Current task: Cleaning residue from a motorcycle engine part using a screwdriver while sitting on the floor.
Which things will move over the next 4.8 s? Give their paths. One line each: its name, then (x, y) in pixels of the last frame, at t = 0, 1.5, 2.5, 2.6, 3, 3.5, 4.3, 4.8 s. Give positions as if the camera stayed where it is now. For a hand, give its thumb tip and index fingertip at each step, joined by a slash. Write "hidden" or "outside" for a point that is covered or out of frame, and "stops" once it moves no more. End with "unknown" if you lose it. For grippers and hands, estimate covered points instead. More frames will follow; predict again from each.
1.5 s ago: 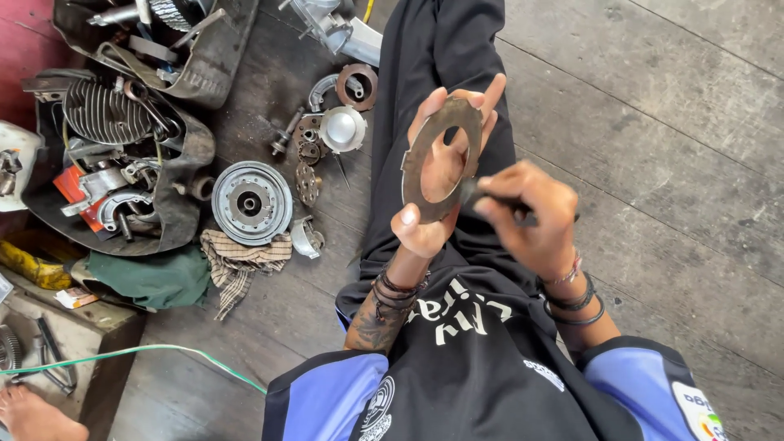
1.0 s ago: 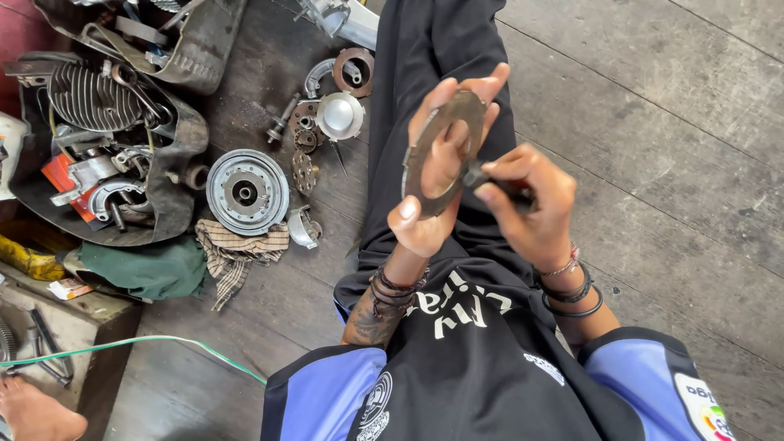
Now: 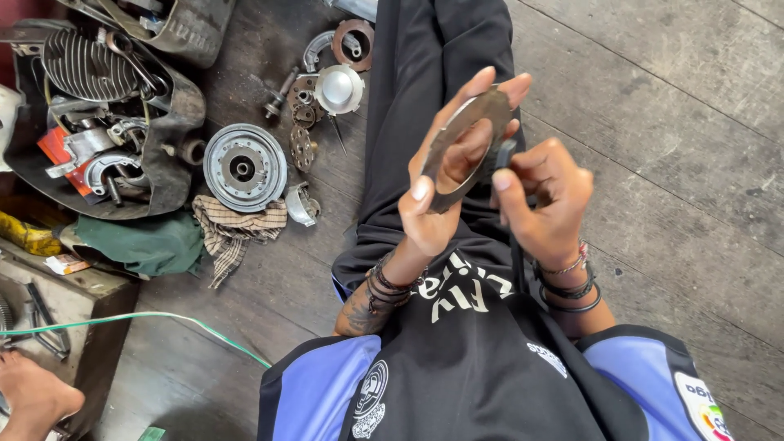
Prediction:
ring-shaped metal clutch plate: (466, 148) (511, 164) (488, 175) (490, 173) (500, 164) (495, 198) (448, 157) (424, 119)
small black hand brush: (508, 178) (543, 169) (502, 222) (505, 213) (513, 217) (533, 217) (473, 189) (452, 125)
left hand: (433, 174)/(487, 74) (491, 206)/(539, 108) (459, 194)/(531, 107) (464, 198)/(531, 106) (472, 202)/(533, 102) (453, 229)/(535, 123) (403, 194)/(480, 89) (391, 131)/(450, 66)
right hand: (502, 174)/(517, 176) (530, 174)/(549, 177) (492, 223)/(514, 219) (497, 219)/(520, 214) (497, 224)/(521, 222) (513, 227)/(539, 223) (470, 192)/(481, 185) (448, 126)/(447, 130)

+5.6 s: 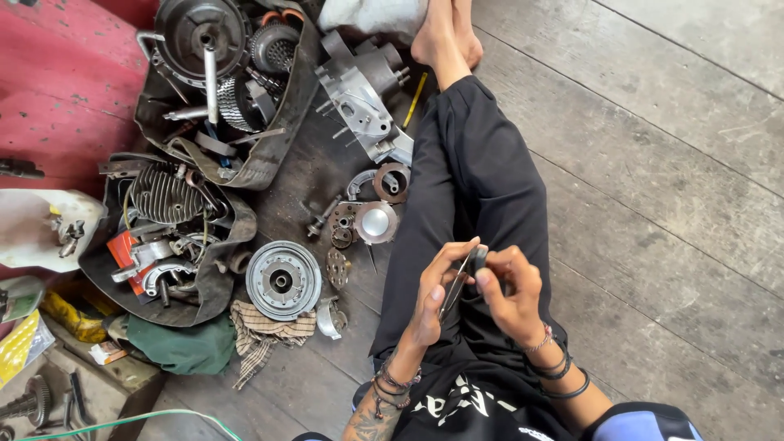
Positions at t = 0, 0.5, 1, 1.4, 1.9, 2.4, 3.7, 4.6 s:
ring-shaped metal clutch plate: (457, 282) (447, 285) (453, 291) (452, 287) (456, 283) (454, 281) (457, 283) (480, 288)
small black hand brush: (481, 266) (474, 280) (478, 283) (473, 286) (476, 285) (477, 270) (477, 277) (505, 271)
left hand: (438, 288)/(480, 240) (436, 295)/(469, 244) (444, 303)/(473, 249) (445, 296)/(472, 237) (447, 293)/(473, 236) (440, 317)/(468, 238) (460, 325)/(474, 248) (477, 336)/(496, 253)
right hand: (481, 271)/(480, 268) (472, 291)/(477, 285) (478, 288)/(485, 286) (474, 286)/(474, 281) (473, 286)/(473, 284) (474, 272)/(473, 268) (473, 280)/(474, 278) (502, 275)/(500, 274)

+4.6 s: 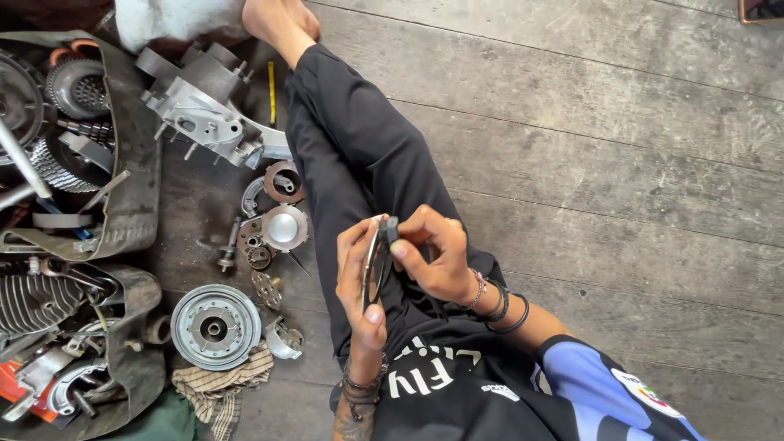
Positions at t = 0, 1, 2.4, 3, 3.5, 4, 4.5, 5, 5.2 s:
ring-shaped metal clutch plate: (374, 266) (377, 260) (374, 264) (375, 268) (374, 265) (388, 273) (379, 265) (369, 263) (376, 265)
small black hand brush: (397, 238) (398, 229) (391, 254) (393, 240) (390, 251) (402, 228) (393, 231) (384, 253) (394, 233)
left hand: (383, 316)/(382, 224) (385, 304)/(389, 220) (388, 295)/(390, 230) (393, 296)/(384, 227) (391, 295)/(383, 224) (408, 291)/(391, 227) (396, 290)/(386, 224) (388, 288)/(380, 221) (395, 291)/(385, 223)
right hand: (394, 242)/(395, 242) (399, 240)/(406, 236) (397, 256)/(404, 250) (395, 251)/(402, 246) (391, 266)/(404, 262) (405, 238)/(411, 233) (395, 247)/(403, 241) (388, 259)/(397, 253) (394, 245)/(402, 241)

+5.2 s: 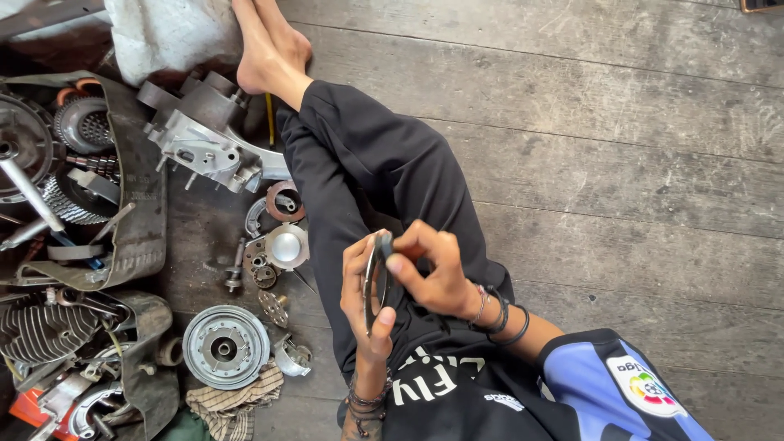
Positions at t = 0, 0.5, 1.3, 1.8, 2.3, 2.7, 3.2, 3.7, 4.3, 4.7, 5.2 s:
small black hand brush: (391, 251) (387, 245) (394, 243) (388, 256) (386, 250) (385, 261) (393, 241) (388, 254) (407, 240) (404, 245) (397, 255)
right hand: (392, 263)/(399, 259) (389, 259)/(395, 254) (395, 254)/(401, 248) (391, 265)/(398, 261) (388, 264)/(397, 258) (387, 267)/(398, 265) (396, 255)/(401, 252) (393, 261)/(396, 256) (406, 248)/(411, 243) (404, 256)/(410, 250) (401, 267)/(407, 262)

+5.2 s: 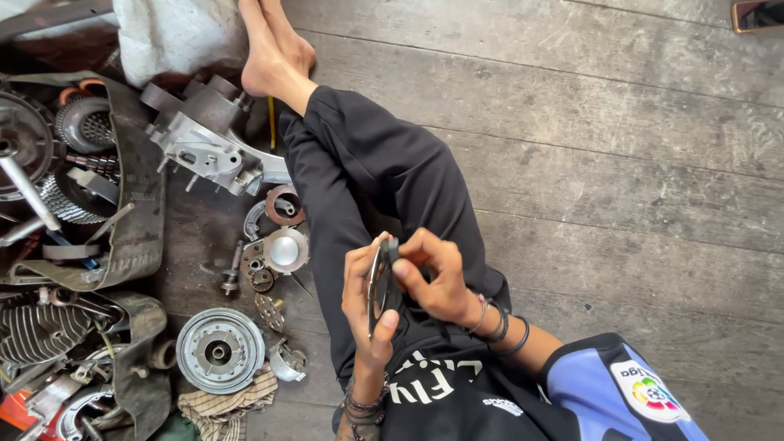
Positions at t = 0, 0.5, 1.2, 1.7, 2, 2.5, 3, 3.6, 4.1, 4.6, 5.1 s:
ring-shaped metal clutch plate: (379, 289) (384, 293) (382, 294) (377, 289) (380, 284) (389, 288) (383, 284) (383, 288) (387, 285) (395, 288) (397, 292)
small black hand brush: (396, 256) (400, 245) (398, 242) (391, 258) (419, 236) (516, 224) (467, 200) (403, 259) (408, 261) (414, 257) (416, 261)
left hand: (397, 315)/(388, 247) (400, 316)/(390, 248) (398, 318)/(390, 251) (392, 312)/(382, 243) (393, 307)/(387, 239) (400, 306)/(398, 245) (392, 305)/(392, 244) (400, 311)/(394, 246) (408, 309)/(402, 244) (418, 315)/(406, 247) (421, 320)/(409, 252)
right hand: (399, 267)/(405, 263) (402, 258)/(408, 252) (401, 257)/(405, 252) (393, 267)/(402, 265) (430, 249)/(425, 237) (503, 215)/(506, 228) (454, 204)/(466, 183) (404, 272)/(405, 253) (409, 269)/(408, 253) (415, 266)/(412, 250) (418, 272)/(416, 256)

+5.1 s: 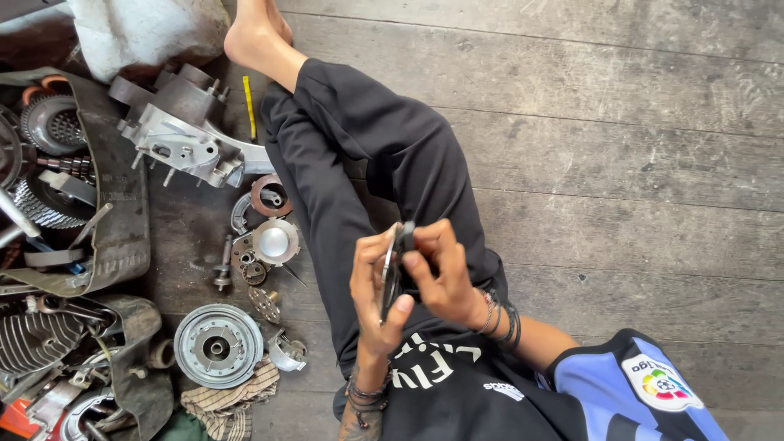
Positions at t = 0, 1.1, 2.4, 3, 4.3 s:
ring-shaped metal clutch plate: (391, 274) (365, 273) (369, 274) (450, 277) (393, 282)
small black hand brush: (409, 243) (382, 241) (380, 248) (455, 221) (411, 250)
left hand: (416, 302)/(401, 233) (388, 296)/(371, 230) (388, 306)/(377, 236) (469, 308)/(452, 229) (401, 305)/(399, 239)
right hand: (412, 253)/(409, 237) (387, 254)/(390, 235) (384, 267)/(387, 247) (448, 248)/(454, 232) (410, 270)/(413, 252)

